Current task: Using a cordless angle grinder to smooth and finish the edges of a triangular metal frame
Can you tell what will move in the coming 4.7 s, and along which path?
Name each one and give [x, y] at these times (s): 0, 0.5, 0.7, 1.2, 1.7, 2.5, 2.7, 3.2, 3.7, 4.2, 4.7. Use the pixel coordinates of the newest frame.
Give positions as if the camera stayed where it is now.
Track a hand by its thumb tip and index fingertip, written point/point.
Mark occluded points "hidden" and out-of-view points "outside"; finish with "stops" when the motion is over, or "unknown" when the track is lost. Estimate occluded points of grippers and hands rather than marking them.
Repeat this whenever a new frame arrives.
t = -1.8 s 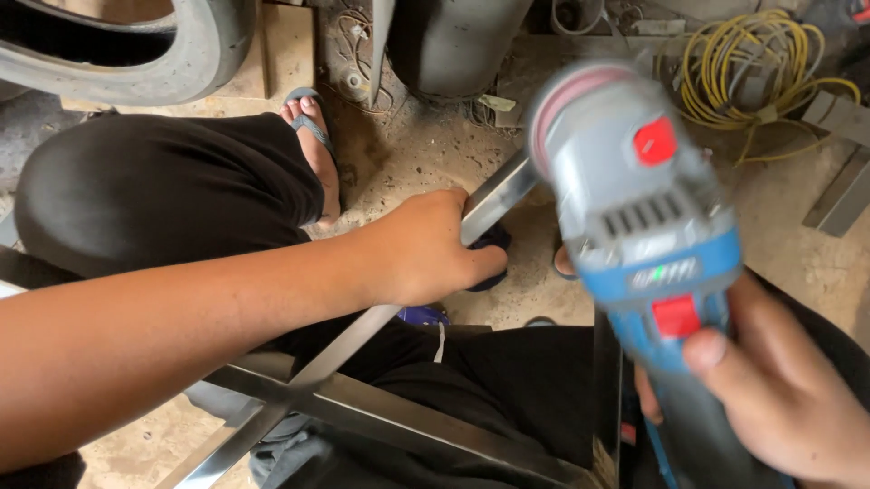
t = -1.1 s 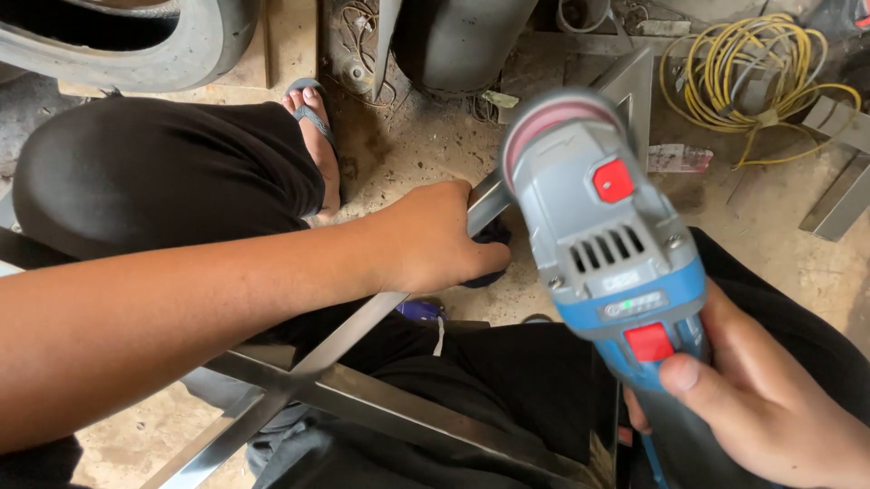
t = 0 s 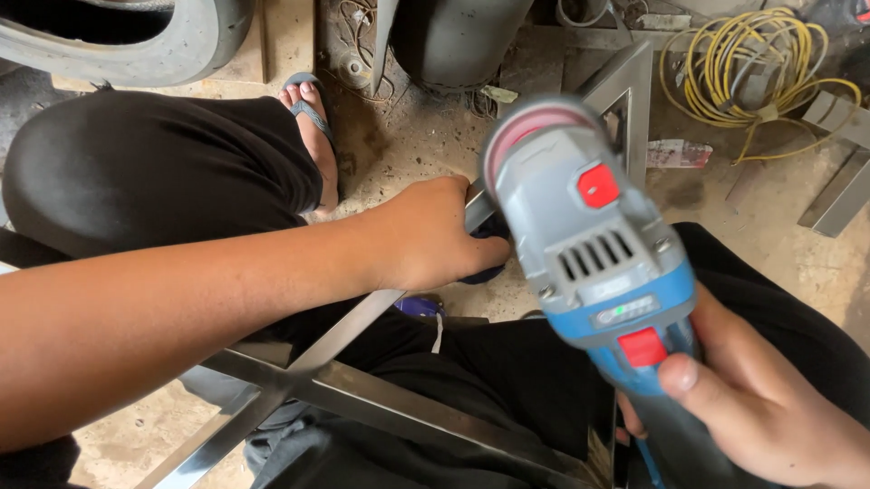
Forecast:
blue and grey cordless angle grinder: [628, 315] [632, 315] [664, 280] [659, 286] [664, 279] [624, 319] [641, 296] [637, 287] [642, 275] [651, 275] [674, 252]
right hand: [665, 359]/[609, 308] [673, 358]/[615, 285] [686, 328]/[612, 282] [684, 333]/[614, 304] [683, 329]/[608, 288] [658, 366]/[608, 318] [671, 344]/[624, 281] [664, 337]/[607, 299] [667, 325]/[599, 294] [676, 325]/[589, 294] [695, 292]/[612, 295]

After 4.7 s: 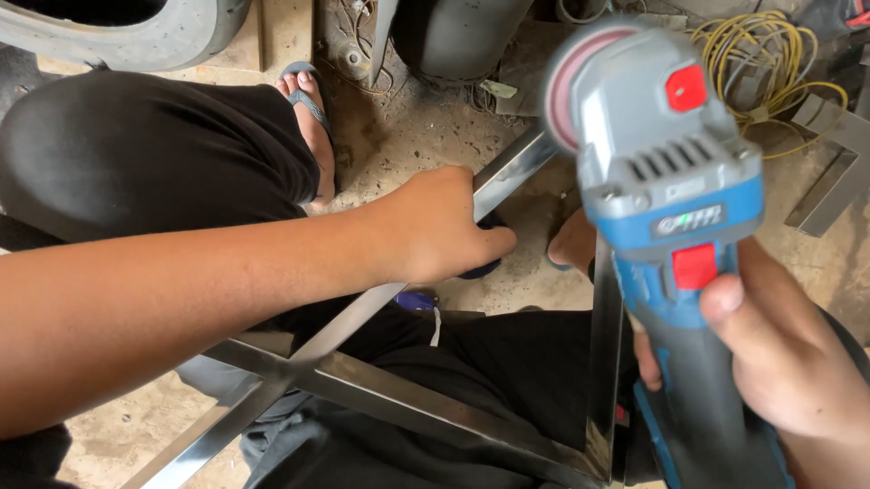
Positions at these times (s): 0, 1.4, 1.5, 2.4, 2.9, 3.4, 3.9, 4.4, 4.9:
blue and grey cordless angle grinder: [682, 242] [743, 242] [724, 243] [641, 273] [628, 281] [636, 275] [708, 249] [835, 432] [854, 299]
triangular cross-braced steel frame: [291, 369] [291, 370] [293, 369] [288, 370] [290, 368] [291, 370] [289, 374] [278, 385] [267, 401]
left hand: [507, 237]/[474, 227] [507, 238]/[472, 235] [509, 238]/[473, 235] [508, 238]/[467, 237] [507, 237]/[466, 239] [508, 238]/[469, 240] [511, 241]/[475, 228] [489, 263]/[464, 254] [462, 283]/[449, 259]
right hand: [707, 279]/[617, 285] [788, 290]/[682, 345] [768, 294]/[677, 305] [662, 320]/[620, 259] [653, 332]/[606, 277] [659, 323]/[602, 275] [771, 312]/[670, 307] outside [849, 221]/[830, 240]

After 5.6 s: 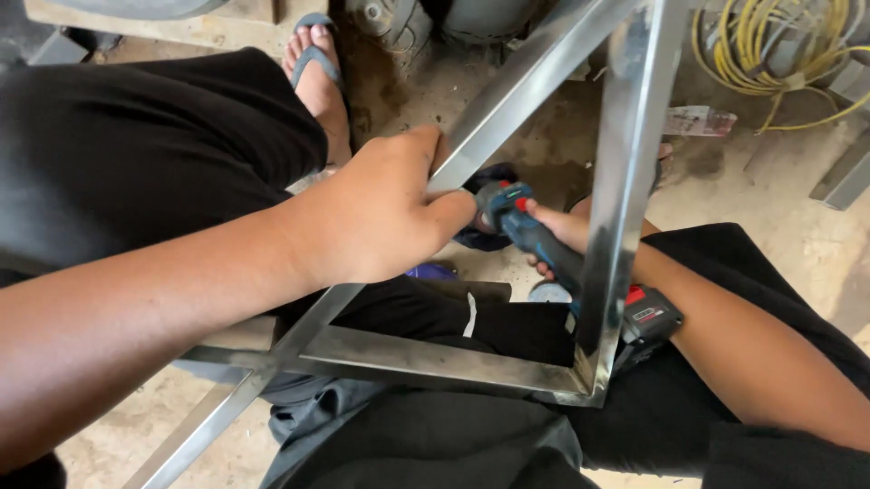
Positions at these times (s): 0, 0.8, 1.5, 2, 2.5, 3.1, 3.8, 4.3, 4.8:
blue and grey cordless angle grinder: [551, 249] [533, 234] [534, 231] [529, 238] [533, 237] [582, 209] outside [796, 441] outside
triangular cross-braced steel frame: [276, 363] [276, 362] [269, 362] [265, 363] [264, 364] [266, 364] [290, 355] [314, 365] [396, 406]
left hand: [456, 196]/[426, 196] [454, 205]/[424, 197] [453, 203]/[421, 196] [449, 202]/[418, 196] [449, 204]/[419, 198] [448, 205]/[416, 198] [459, 205]/[434, 193] [524, 257]/[517, 234] [651, 375]/[634, 312]
right hand: [522, 197]/[527, 258] [514, 190]/[510, 239] [516, 188]/[512, 235] [499, 193]/[498, 241] [508, 192]/[505, 240] [578, 154]/[560, 194] outside unknown

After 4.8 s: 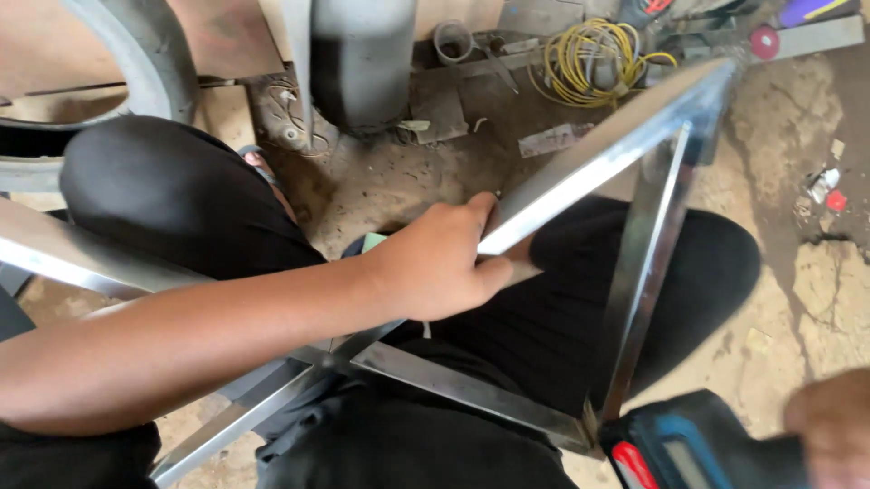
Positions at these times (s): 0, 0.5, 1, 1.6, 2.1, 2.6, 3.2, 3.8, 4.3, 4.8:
blue and grey cordless angle grinder: [741, 455] [763, 322] [674, 273] [647, 302] [629, 302] [615, 311] [607, 320] [634, 307] [632, 325] [650, 322]
triangular cross-braced steel frame: [333, 359] [385, 339] [406, 303] [406, 303] [406, 303] [406, 303] [406, 303] [406, 303] [403, 326] [400, 329]
left hand: [503, 260]/[490, 232] [523, 249]/[500, 222] [577, 400]/[581, 357] [628, 444]/[637, 420] [636, 443]/[633, 420] [626, 448]/[624, 426] [638, 447]/[624, 424] [561, 427]/[581, 389] [177, 177]/[161, 164] [172, 172]/[153, 191]
right hand: [835, 415]/[844, 411] [860, 366]/[721, 283] [721, 315]/[613, 295] [656, 315]/[609, 280] [633, 309]/[585, 315] [605, 319]/[581, 313] [597, 327]/[591, 337] [629, 322]/[640, 299] [620, 336]/[622, 327] [648, 341]/[655, 334]

